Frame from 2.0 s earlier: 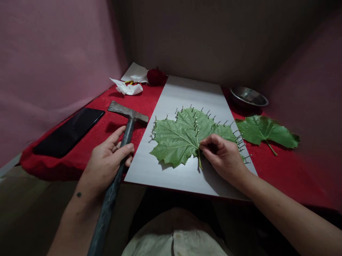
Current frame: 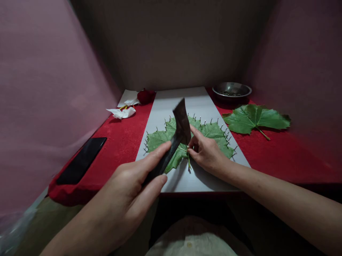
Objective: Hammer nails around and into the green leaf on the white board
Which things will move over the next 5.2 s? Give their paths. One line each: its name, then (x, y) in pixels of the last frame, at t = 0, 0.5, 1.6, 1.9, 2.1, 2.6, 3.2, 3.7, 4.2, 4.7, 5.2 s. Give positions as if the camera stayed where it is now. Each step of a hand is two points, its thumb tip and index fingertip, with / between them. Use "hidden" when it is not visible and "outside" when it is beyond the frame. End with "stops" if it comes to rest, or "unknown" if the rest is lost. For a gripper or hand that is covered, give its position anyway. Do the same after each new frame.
hammer with dark handle: (159, 165) (151, 171) (165, 164) (158, 158) (168, 165) (169, 166) (158, 161) (160, 162) (159, 162) (164, 171) (151, 176)
left hand: (170, 174)/(174, 142) (159, 181)/(161, 151) (173, 168)/(178, 145) (171, 175)/(175, 133) (174, 172)/(179, 146) (176, 175)/(179, 148) (171, 174)/(173, 133) (171, 178)/(176, 133) (169, 179)/(168, 137) (173, 181)/(174, 141) (161, 178)/(156, 147)
right hand: (191, 149)/(185, 124) (194, 145)/(187, 134) (184, 172)/(184, 151) (184, 173)/(184, 150) stops

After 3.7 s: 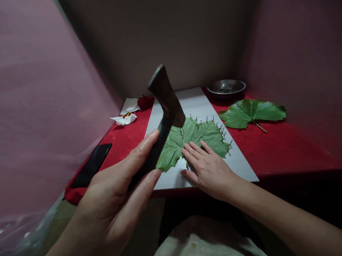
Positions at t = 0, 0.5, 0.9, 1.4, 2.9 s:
hammer with dark handle: (150, 159) (151, 159) (156, 166) (147, 172) (117, 191)
left hand: (161, 172)/(162, 133) (161, 173)/(158, 137) (164, 175)/(164, 140) (156, 173)/(152, 147) (122, 175)/(119, 162)
right hand: (181, 171)/(181, 150) (181, 171)/(181, 150) (181, 171)/(182, 150) (181, 172)/(181, 150) (192, 154)/(184, 147)

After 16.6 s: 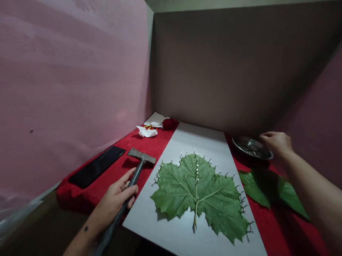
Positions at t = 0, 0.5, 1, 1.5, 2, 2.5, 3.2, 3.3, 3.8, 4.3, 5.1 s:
hammer with dark handle: (130, 188) (126, 196) (131, 192) stops
small metal nail: hidden (251, 157) (242, 167) (236, 170) (239, 173) (238, 170) stops

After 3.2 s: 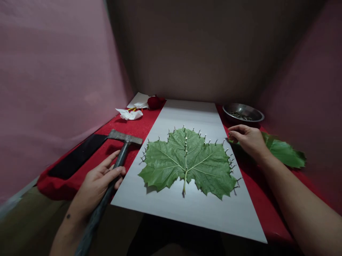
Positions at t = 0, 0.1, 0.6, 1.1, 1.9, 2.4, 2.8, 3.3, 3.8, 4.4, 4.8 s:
right hand: (229, 131)/(227, 131) (228, 132)/(226, 131) (227, 134)/(225, 134) (228, 131)/(228, 132) (228, 132)/(228, 133) (227, 134)/(227, 134) (228, 133)/(226, 133) (231, 132)/(227, 128) (229, 133)/(230, 124) (228, 135)/(228, 131) (230, 134)/(228, 131)

